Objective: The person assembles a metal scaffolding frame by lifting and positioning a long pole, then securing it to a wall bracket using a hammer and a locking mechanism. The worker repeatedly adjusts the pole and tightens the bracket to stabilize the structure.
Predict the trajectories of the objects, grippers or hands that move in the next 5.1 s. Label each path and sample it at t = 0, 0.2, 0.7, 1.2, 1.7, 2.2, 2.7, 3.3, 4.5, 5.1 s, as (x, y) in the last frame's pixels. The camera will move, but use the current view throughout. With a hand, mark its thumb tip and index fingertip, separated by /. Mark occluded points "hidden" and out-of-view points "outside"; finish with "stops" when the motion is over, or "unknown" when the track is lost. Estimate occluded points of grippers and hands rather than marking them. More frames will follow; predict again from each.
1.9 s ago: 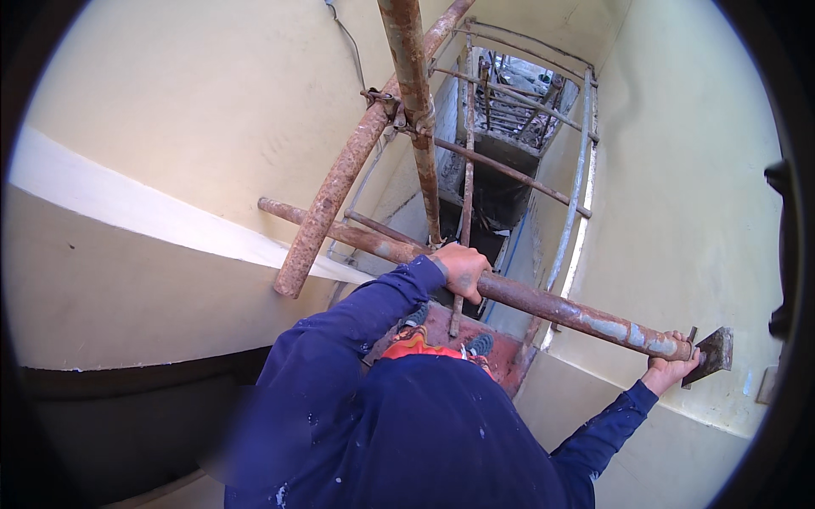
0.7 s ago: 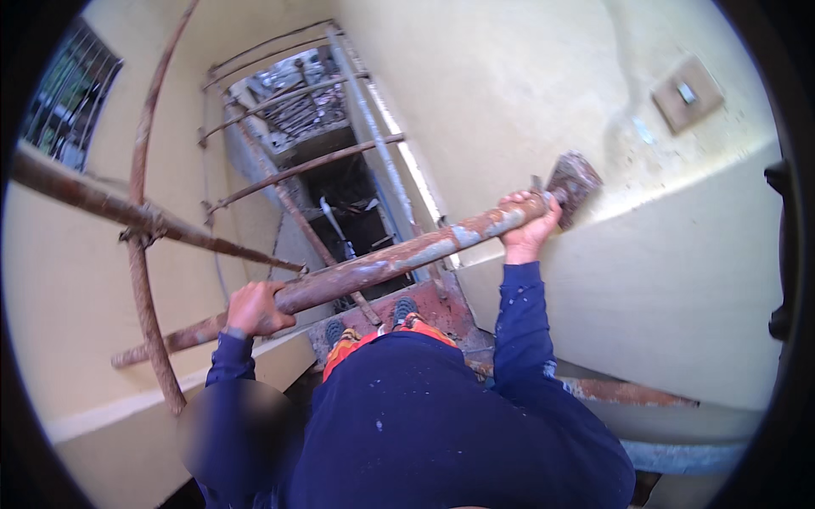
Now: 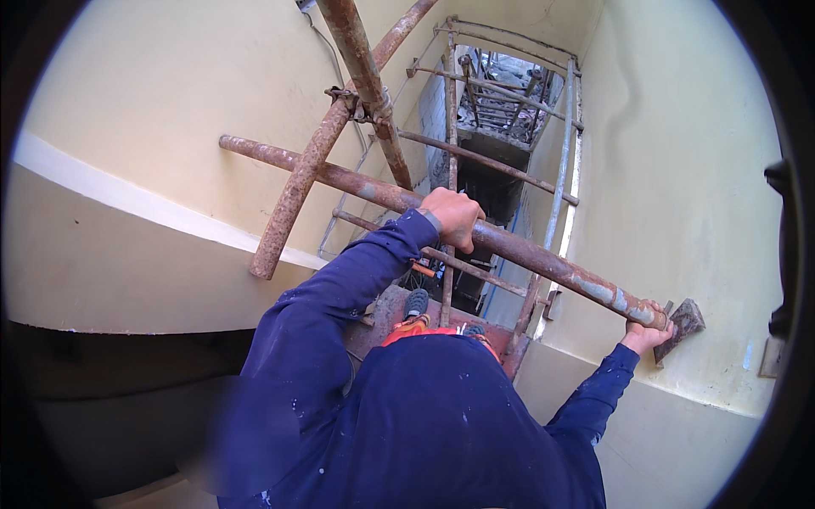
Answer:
rusty scaffold pole with U-head screw jack: (471, 230) (476, 213) (484, 213) (488, 212) (494, 220) (533, 240) (547, 247) (550, 250) (544, 250) (532, 253)
left hand: (466, 250)/(472, 222) (467, 232)/(474, 206) (471, 229)/(481, 204) (471, 222)/(479, 198) (469, 226)/(476, 205) (455, 223)/(461, 204) (449, 220)/(453, 204) (448, 232)/(452, 211) (448, 231)/(457, 213) (445, 245)/(454, 220)
right hand: (672, 321)/(662, 310) (675, 312)/(663, 300) (677, 315)/(667, 301) (674, 310)/(664, 295) (671, 311)/(660, 298) (666, 307)/(656, 293) (663, 313)/(660, 295) (664, 331)/(662, 298) (667, 325)/(661, 298) (676, 309)/(668, 300)

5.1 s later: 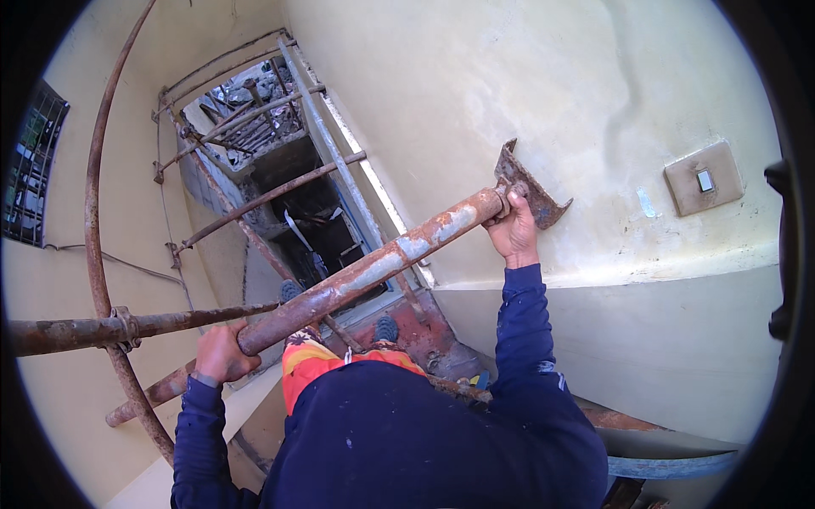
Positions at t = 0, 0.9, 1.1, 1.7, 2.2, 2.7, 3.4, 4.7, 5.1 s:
rusty scaffold pole with U-head screw jack: (312, 303) (302, 302) (286, 300) (265, 310) (294, 293) (312, 288) (319, 295) (271, 321) (266, 314)
left hand: (255, 358)/(245, 327) (249, 353)/(244, 325) (244, 346)/(238, 319) (252, 334)/(245, 315) (242, 339)/(233, 316) (241, 342)/(236, 320) (244, 350)/(235, 329) (260, 339)/(251, 322) (255, 334)/(245, 316)
right hand: (515, 183)/(499, 182) (509, 193)/(494, 181) (505, 181)/(494, 168) (522, 189)/(503, 172) (499, 177)/(490, 191) (515, 223)/(492, 186) (518, 203)/(490, 187) (505, 195)/(489, 209) (519, 212)/(491, 187)

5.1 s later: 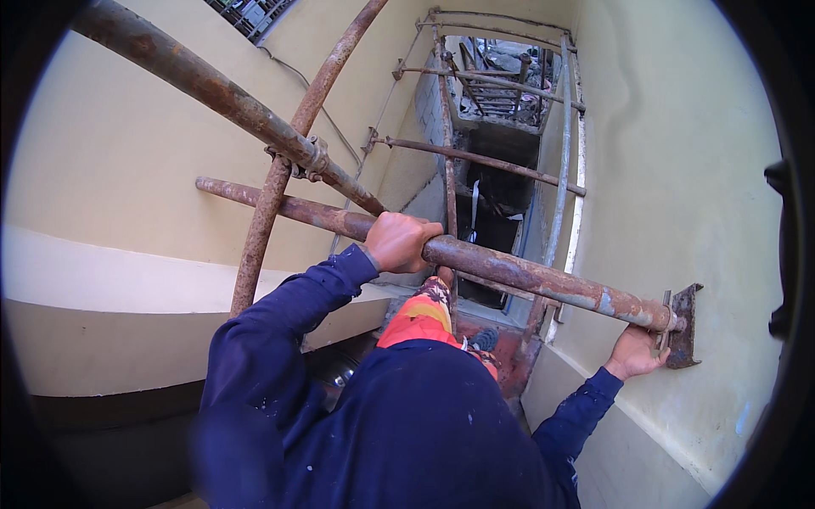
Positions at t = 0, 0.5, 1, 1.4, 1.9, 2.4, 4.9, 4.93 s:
rusty scaffold pole with U-head screw jack: (448, 252) (447, 252) (447, 250) (457, 251) (485, 267) (497, 271) (460, 249) (452, 245)
left hand: (425, 258)/(431, 239) (427, 260)/(432, 239) (426, 256)/(430, 238) (428, 249)/(432, 233) (413, 248)/(420, 229) (410, 252)/(416, 233) (397, 249)/(403, 233) (406, 248)/(412, 234)
right hand: (671, 347)/(668, 310) (672, 361)/(685, 300) (679, 353)/(668, 313) (676, 338)/(663, 325) (652, 335)/(643, 335) (667, 344)/(664, 304) (688, 341)/(675, 304) (688, 336)/(676, 298)

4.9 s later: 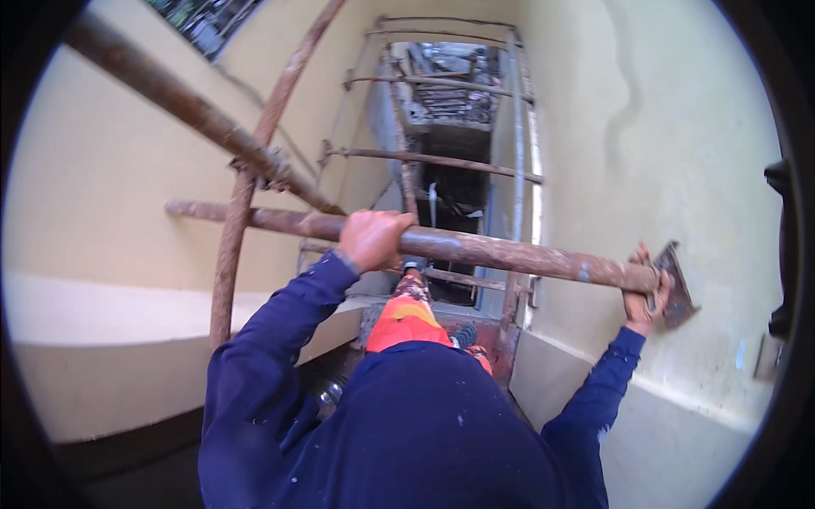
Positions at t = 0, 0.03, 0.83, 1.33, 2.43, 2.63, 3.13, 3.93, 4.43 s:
rusty scaffold pole with U-head screw jack: (423, 242) (414, 240) (376, 227) (377, 226) (339, 222) (343, 230) (352, 235) (440, 251) (453, 244)
left hand: (362, 255)/(365, 239) (370, 252)/(374, 237) (394, 239)/(397, 222) (262, 270)/(286, 247) (216, 207)/(229, 202) (226, 205)/(234, 207) (219, 215)/(236, 205) (239, 212)/(248, 210) (236, 214)/(246, 210)
right hand: (666, 278)/(644, 249) (665, 274)/(644, 243) (664, 250)/(657, 238) (661, 254)/(656, 243) (662, 259)/(656, 250) (663, 269)/(659, 261) (660, 265)/(655, 258) (649, 278)/(643, 268) (646, 263)/(639, 254)

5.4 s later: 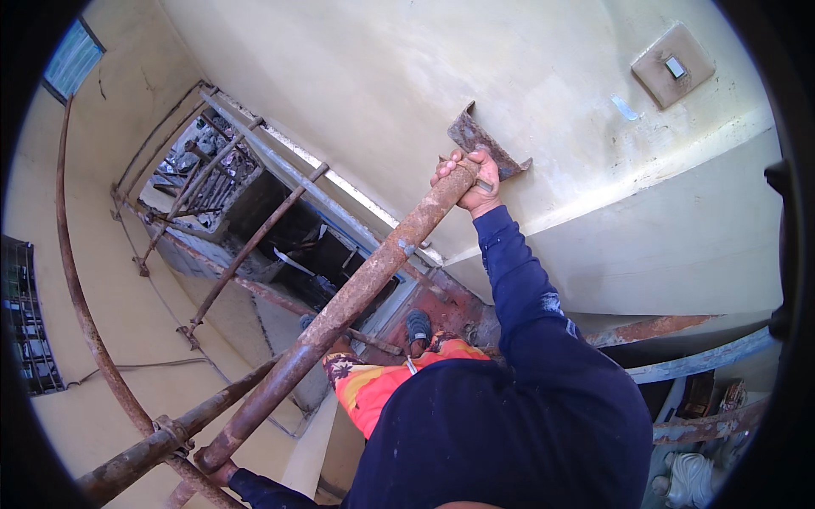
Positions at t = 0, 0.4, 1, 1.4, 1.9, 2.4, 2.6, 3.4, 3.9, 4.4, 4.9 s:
rusty scaffold pole with U-head screw jack: (329, 326) (296, 371) (303, 354) (327, 317) (329, 309) (302, 340) (289, 350) (322, 311) (325, 292) (322, 283) (328, 261)
left hand: (197, 459)/(196, 451) (204, 460)/(201, 447) (251, 458)/(260, 442) (368, 311)/(344, 287) (362, 302)/(343, 282) (366, 296)/(353, 280) (367, 291)/(356, 280) (363, 305)/(346, 284) (344, 306)/(334, 292) (333, 305)/(323, 298) (336, 312)/(325, 307)
right hand: (473, 154)/(459, 158) (493, 147)/(480, 150) (482, 146)/(468, 148) (461, 148)/(446, 155) (454, 145)/(446, 154) (474, 142)/(464, 148) (465, 135)/(460, 139) (471, 160)/(440, 165) (485, 328)/(483, 331) (475, 360)/(475, 363) (443, 372)/(444, 374)

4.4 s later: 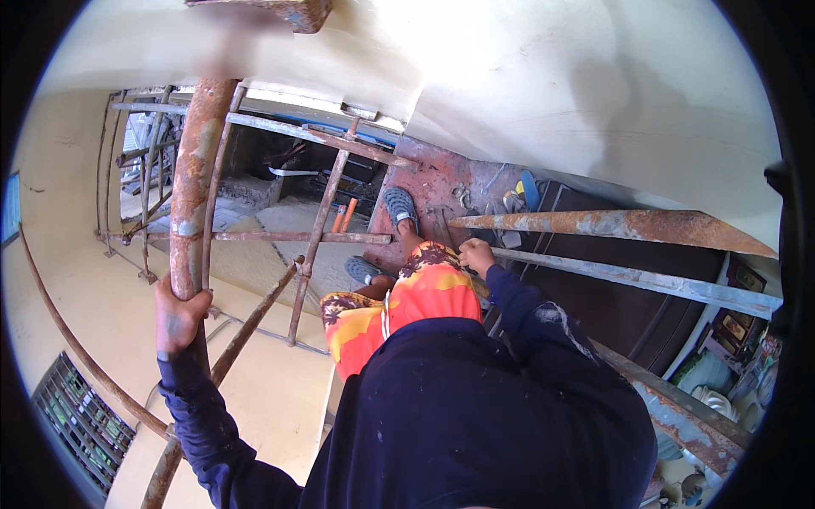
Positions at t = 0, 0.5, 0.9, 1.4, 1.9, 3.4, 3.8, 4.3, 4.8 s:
rusty scaffold pole with U-head screw jack: (186, 274) (169, 258) (136, 267) (136, 283) (186, 284) (201, 274) (199, 274) (197, 273) (204, 328)
claw hammer with wooden handle: (443, 227) (443, 227) (442, 225) (441, 222) (439, 219) (340, 147) (316, 132) (315, 164) (353, 147)
left hand: (204, 291)/(197, 286) (200, 304)/(190, 303) (184, 321)/(167, 303) (185, 329)/(168, 309) (209, 294)/(204, 278) (219, 288)/(206, 258) (218, 288)/(203, 258) (218, 286)/(201, 255) (223, 273)/(205, 243)
right hand: (460, 244)/(460, 247) (445, 250)/(447, 252) (424, 246)/(426, 248) (421, 238)/(423, 239) (435, 214)/(435, 210) (333, 138)/(337, 137) (316, 136)/(316, 135) (315, 158)/(318, 156) (355, 120)/(356, 123)

